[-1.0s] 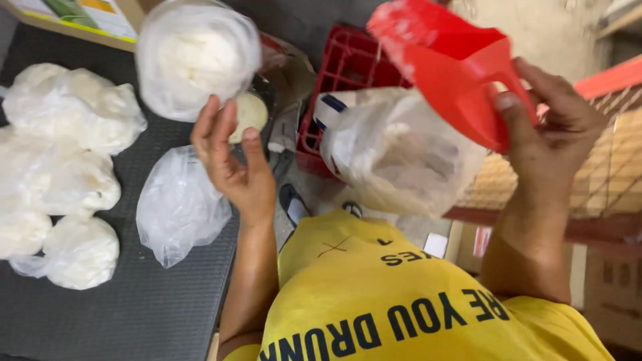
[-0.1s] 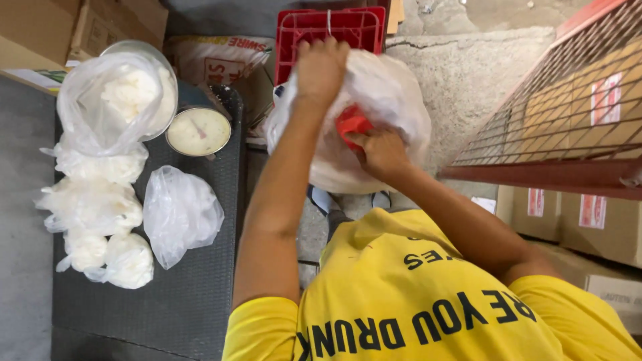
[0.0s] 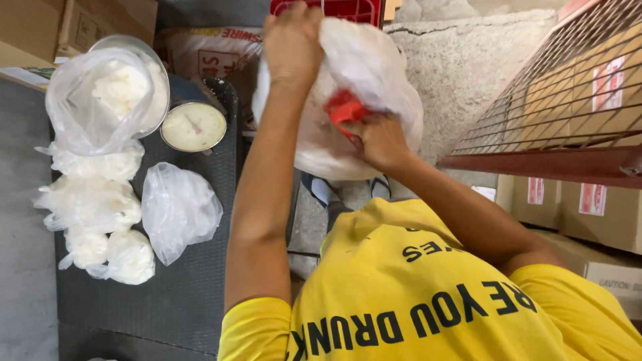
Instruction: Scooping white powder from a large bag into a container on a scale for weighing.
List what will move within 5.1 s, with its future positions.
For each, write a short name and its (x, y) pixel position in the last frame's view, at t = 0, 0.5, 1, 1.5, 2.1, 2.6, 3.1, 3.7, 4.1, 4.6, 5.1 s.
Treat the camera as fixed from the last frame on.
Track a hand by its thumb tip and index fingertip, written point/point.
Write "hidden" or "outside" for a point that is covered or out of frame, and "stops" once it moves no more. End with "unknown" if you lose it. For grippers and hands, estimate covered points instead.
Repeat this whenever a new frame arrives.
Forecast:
red plastic scoop: (346, 110) (355, 108) (359, 116) (364, 132) (362, 128) (356, 125) (327, 150) (107, 117) (67, 137) (59, 124) (59, 117)
large white plastic-lined sack of powder: (343, 100) (361, 111) (373, 119) (369, 117) (353, 98) (344, 113) stops
left hand: (304, 33)/(313, 25) (324, 55)/(333, 45) (343, 55)/(347, 50) (331, 59)/(333, 52) (320, 43)/(307, 7) (309, 146)/(298, 120) (263, 161)/(253, 141) (104, 170)/(39, 172) (128, 164)/(95, 151) (118, 176)/(82, 161) (121, 180)/(88, 160)
right hand: (353, 142)/(343, 129) (360, 127)/(346, 120) (360, 134)/(352, 123) (376, 160)/(365, 143) (382, 158)/(368, 151) (379, 156)/(362, 145) (371, 187)/(354, 172) (173, 135)/(132, 128) (96, 135)/(65, 135) (81, 114)/(55, 117) (83, 111)/(54, 117)

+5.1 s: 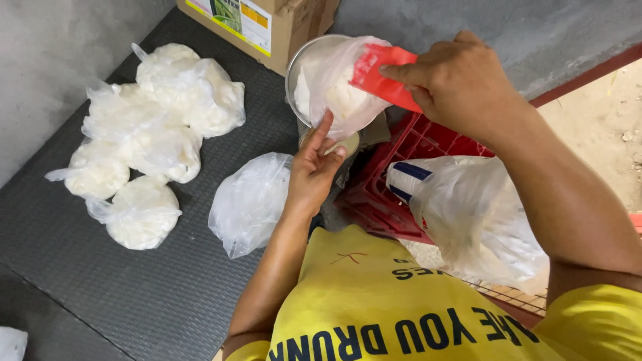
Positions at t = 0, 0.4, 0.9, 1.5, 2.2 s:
red plastic scoop: (389, 76) (389, 84) (488, 117) (573, 263) (499, 209)
large white plastic-lined sack of powder: (471, 216) (471, 216) (471, 216) (471, 216) (469, 197)
left hand: (345, 150)/(330, 113) (347, 146)/(331, 109) (363, 147)/(327, 108) (502, 228)/(487, 172) (453, 220)/(477, 173)
right hand: (415, 88)/(389, 74) (426, 98)/(398, 79) (532, 148)/(555, 119) (603, 290)/(606, 261) (510, 228)/(502, 213)

